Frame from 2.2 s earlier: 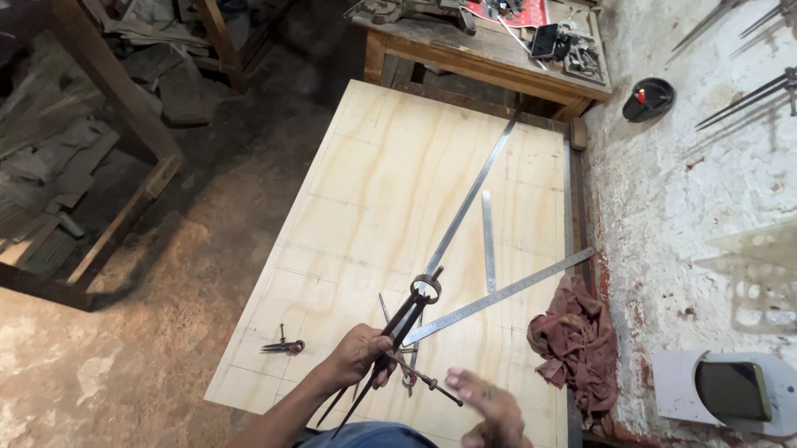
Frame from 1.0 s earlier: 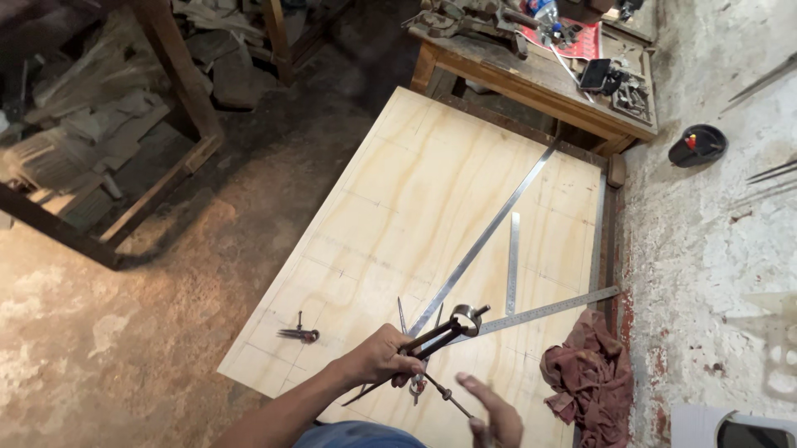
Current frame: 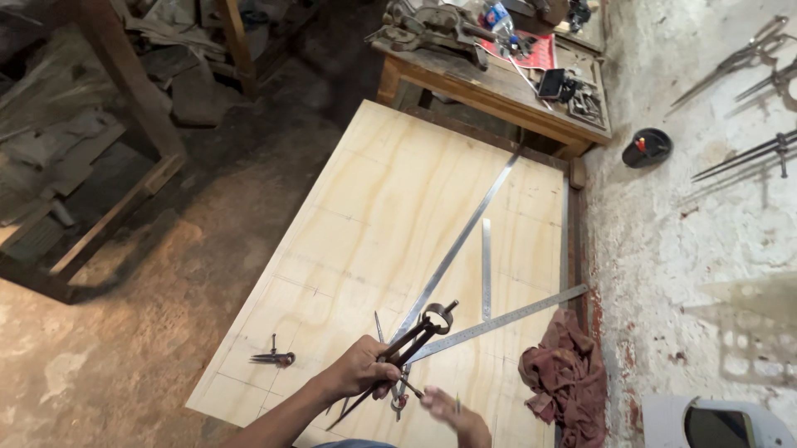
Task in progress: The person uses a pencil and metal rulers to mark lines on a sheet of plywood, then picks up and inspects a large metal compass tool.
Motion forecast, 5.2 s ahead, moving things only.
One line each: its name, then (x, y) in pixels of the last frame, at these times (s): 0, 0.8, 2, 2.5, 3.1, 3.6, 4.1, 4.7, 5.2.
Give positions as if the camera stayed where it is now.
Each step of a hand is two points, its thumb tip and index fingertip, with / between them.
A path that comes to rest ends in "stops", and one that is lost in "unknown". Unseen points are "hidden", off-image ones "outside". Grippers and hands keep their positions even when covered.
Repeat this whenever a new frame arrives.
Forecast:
large dark spring divider: (394, 356) (295, 333) (178, 281) (182, 270) (218, 281) (261, 306) (250, 295) (244, 305) (287, 324)
yellow-handled needle file: hidden (420, 341) (323, 353) (332, 351) (328, 357) (244, 398) hidden hidden hidden
long dark steel ruler: (457, 245) (457, 245) (358, 223) (341, 278) (362, 239) stops
left hand: (399, 370)/(395, 375) (295, 354)/(302, 356) (164, 290)/(178, 310) (166, 283)/(177, 300) (207, 293)/(210, 312) (256, 321)/(253, 328) (247, 308)/(239, 318) (239, 317)/(229, 327) (283, 336)/(276, 346)
right hand: (448, 439)/(443, 401) (417, 324)/(424, 322) (326, 342)/(342, 324) (332, 334)/(344, 323) (327, 328)/(330, 322) (233, 384)/(255, 338) (279, 373)/(283, 348) (302, 368)/(312, 368) (348, 383)/(348, 372)

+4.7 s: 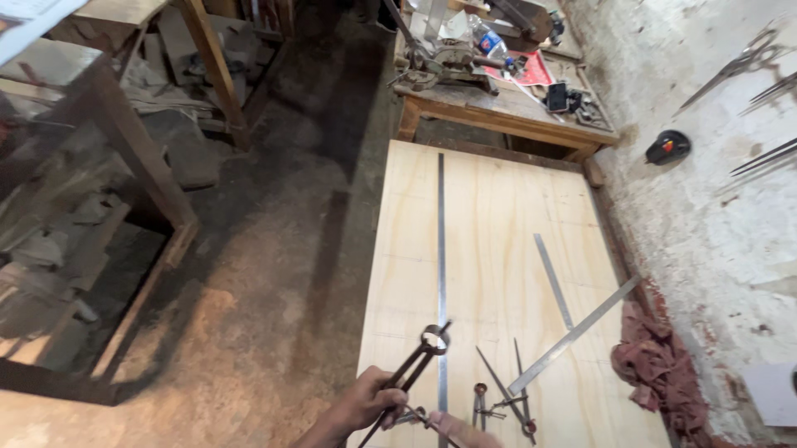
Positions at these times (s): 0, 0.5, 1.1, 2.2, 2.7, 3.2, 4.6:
large dark spring divider: (405, 380) (464, 391) (539, 390) (551, 394) (549, 394) (553, 396) (551, 388)
left hand: (407, 393)/(399, 405) (471, 404)/(456, 414) (547, 407)/(530, 418) (560, 404)/(551, 412) (558, 405)/(549, 412) (564, 411)/(552, 415) (559, 403)/(553, 401)
right hand: (449, 424)/(450, 420) (502, 429)/(492, 417) (556, 431)/(539, 414) (564, 416)/(543, 404) (586, 426)/(561, 400) (588, 426)/(562, 403) (651, 447)/(604, 408)

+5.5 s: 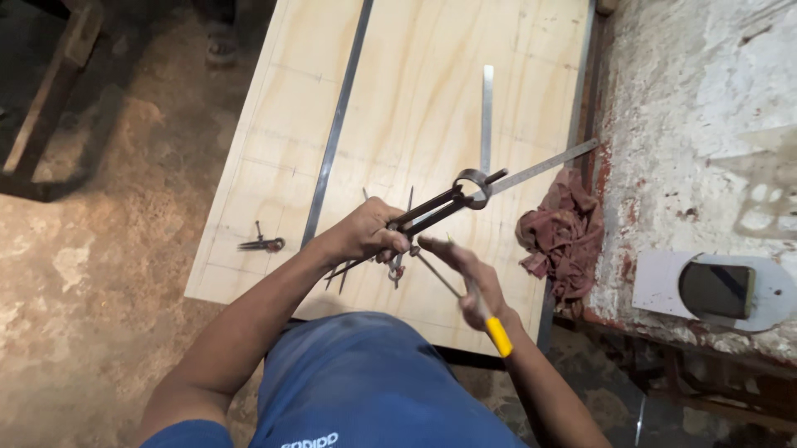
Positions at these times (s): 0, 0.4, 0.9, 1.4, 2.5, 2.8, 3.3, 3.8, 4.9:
large dark spring divider: (417, 221) (396, 199) (785, 108) (791, 136) hidden hidden hidden hidden hidden
yellow-handled needle file: (482, 306) (479, 277) (671, 186) (729, 172) (467, 253) (466, 227) stops
small dark spring divider: (261, 244) (261, 244) (261, 244) (261, 244) (275, 243) (270, 236) (344, 243) (351, 243) (358, 235)
left hand: (413, 247)/(408, 246) (413, 205)/(406, 220) (378, 213)/(375, 192) (319, 228)/(318, 214) (274, 250)/(274, 233) (277, 240)/(274, 237) (340, 226)/(356, 235) (340, 229)/(355, 270) (345, 220)/(364, 256)
right hand: (474, 314)/(450, 249) (458, 235)/(430, 223) (708, 143)/(694, 128) (777, 135)/(786, 125) (460, 249)/(463, 276) (446, 242)/(448, 243) (358, 224)/(348, 218) (358, 232)/(350, 221) (376, 258)/(385, 232)

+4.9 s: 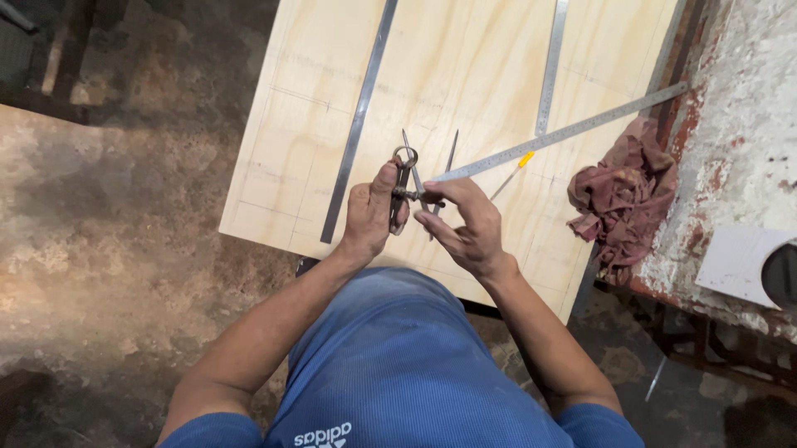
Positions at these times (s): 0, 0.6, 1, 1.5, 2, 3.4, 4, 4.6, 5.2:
medium graduated steel ruler: (557, 136) (557, 136) (557, 136) (557, 136) (558, 134) (433, 86) stops
small dark spring divider: (401, 187) (420, 188) (424, 188) (440, 182) (370, 161) (428, 37) stops
left hand: (386, 168)/(404, 208) (399, 166)/(419, 207) (407, 172)/(420, 215) (420, 196)/(427, 201) (374, 180)/(375, 174) (430, 74)/(428, 78) stops
right hand: (418, 212)/(431, 184) (422, 204)/(431, 186) (431, 202)/(433, 190) (445, 193)/(448, 179) (474, 186)/(470, 165) (443, 71)/(443, 63) (446, 79)/(447, 68) stops

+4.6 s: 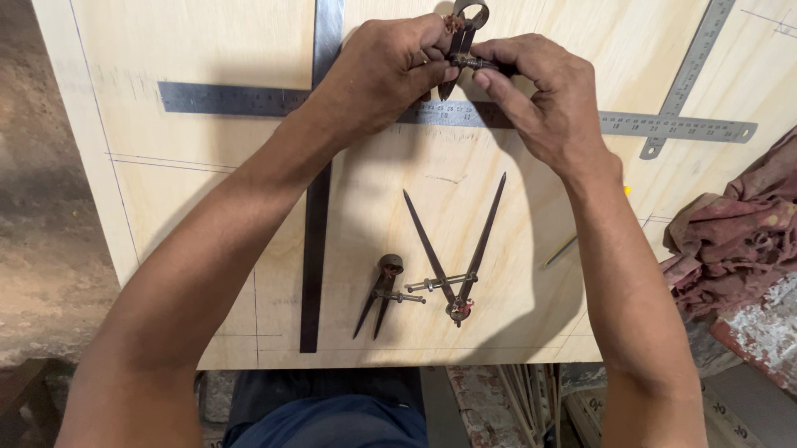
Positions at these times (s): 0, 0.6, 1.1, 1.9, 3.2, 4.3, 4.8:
small dark spring divider: (458, 51) (458, 52) (458, 52) (457, 54) (457, 53) (514, 57) (507, 57)
left hand: (457, 70)/(439, 70) (458, 66)/(452, 65) (459, 66)/(448, 63) (460, 68)/(445, 66) (460, 67)/(445, 66) (511, 67)/(501, 67) (509, 69)/(507, 69)
right hand: (478, 76)/(481, 49) (482, 75)/(484, 56) (480, 74)/(491, 64) (478, 70)/(483, 57) (481, 75)/(484, 52) (543, 76)/(542, 60) (539, 75)/(538, 59)

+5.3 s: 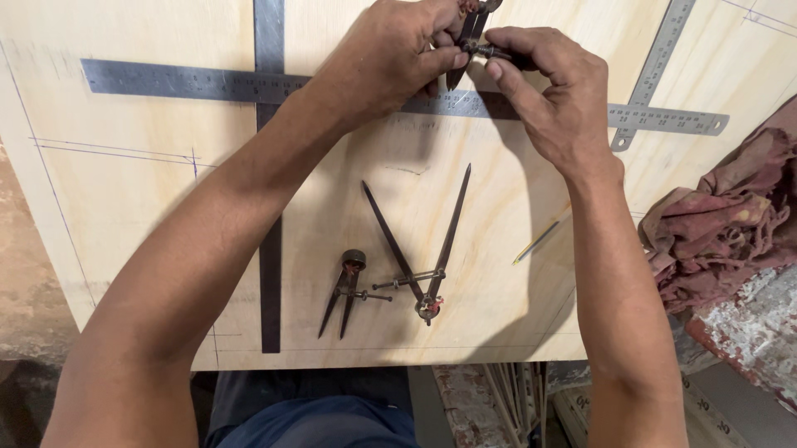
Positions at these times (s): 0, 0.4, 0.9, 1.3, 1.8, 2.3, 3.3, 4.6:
small dark spring divider: (468, 40) (470, 41) (465, 45) (319, 229) (207, 304) (215, 296) (212, 315) (216, 308)
left hand: (469, 54)/(457, 53) (469, 55)/(455, 55) (465, 68)/(455, 53) (303, 255)/(303, 231) (203, 304)/(204, 300) (206, 306)/(206, 300) (87, 298)/(49, 264) (208, 306)/(197, 306)
right hand: (497, 65)/(496, 42) (487, 62)/(494, 44) (482, 70)/(495, 45) (311, 247)/(313, 204) (194, 301)/(202, 276) (206, 290)/(214, 282) (205, 314)/(217, 307) (203, 322)/(203, 317)

